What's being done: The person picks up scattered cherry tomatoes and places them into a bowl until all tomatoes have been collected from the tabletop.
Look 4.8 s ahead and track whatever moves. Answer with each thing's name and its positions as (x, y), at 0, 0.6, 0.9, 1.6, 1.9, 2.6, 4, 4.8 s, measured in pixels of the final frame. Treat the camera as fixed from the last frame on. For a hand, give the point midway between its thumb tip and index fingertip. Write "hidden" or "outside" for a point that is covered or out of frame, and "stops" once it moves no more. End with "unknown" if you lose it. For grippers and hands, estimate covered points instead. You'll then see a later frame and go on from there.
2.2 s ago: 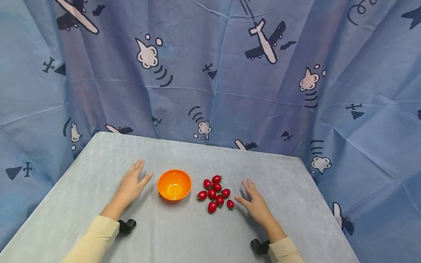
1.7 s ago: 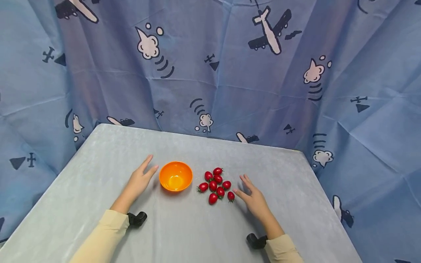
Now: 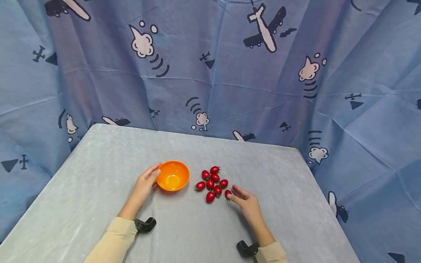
red cherry tomato: (228, 194) (228, 194) (228, 194) (227, 193) (227, 193) (230, 193) (219, 184) (208, 179)
right hand: (237, 189) (235, 190) (235, 190) (233, 191) (233, 192) (236, 190) (225, 181) (213, 177)

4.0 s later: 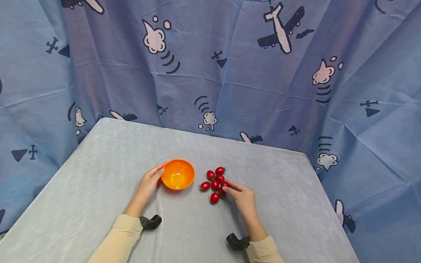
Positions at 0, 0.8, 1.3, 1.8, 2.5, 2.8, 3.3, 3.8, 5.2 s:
red cherry tomato: (225, 186) (214, 180) (204, 176) (195, 174) (185, 172) (181, 172) (175, 172) (172, 174) (168, 180)
right hand: (231, 183) (219, 178) (210, 175) (202, 172) (191, 170) (187, 172) (181, 172) (179, 173) (176, 180)

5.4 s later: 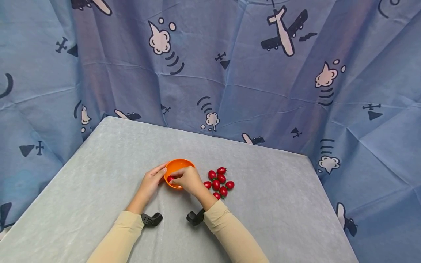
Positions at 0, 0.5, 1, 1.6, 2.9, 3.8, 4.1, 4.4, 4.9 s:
right hand: (177, 179) (178, 177) (180, 175) (194, 170) (237, 172) (243, 175) (243, 177) (242, 178) (240, 179)

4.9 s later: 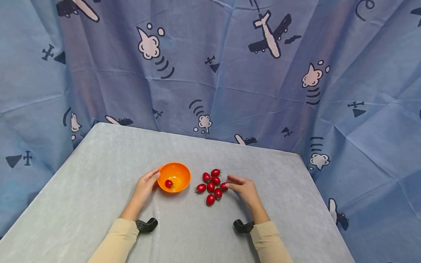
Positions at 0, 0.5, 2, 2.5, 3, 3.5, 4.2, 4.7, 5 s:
red cherry tomato: (224, 187) (224, 186) (225, 187) (228, 184) (227, 184) (225, 183) (224, 181) (223, 181) (218, 178)
right hand: (234, 179) (232, 182) (231, 184) (233, 183) (232, 182) (230, 182) (230, 181) (229, 180) (224, 177)

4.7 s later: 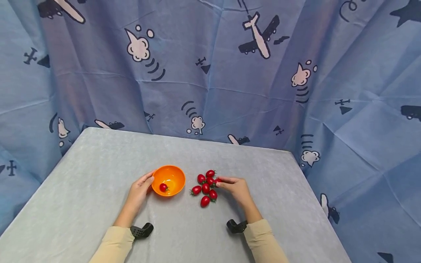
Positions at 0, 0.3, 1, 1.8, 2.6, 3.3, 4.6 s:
red cherry tomato: (218, 181) (213, 179) (201, 176) (193, 175) (186, 174) (180, 174) (165, 174)
right hand: (224, 181) (219, 178) (208, 175) (199, 172) (191, 171) (187, 171) (172, 171)

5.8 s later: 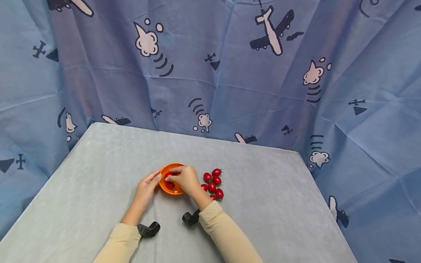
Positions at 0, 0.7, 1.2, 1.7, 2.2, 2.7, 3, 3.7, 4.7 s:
right hand: (175, 175) (176, 173) (182, 174) (204, 178) (228, 181) (233, 185) (234, 186) (231, 189) (226, 190)

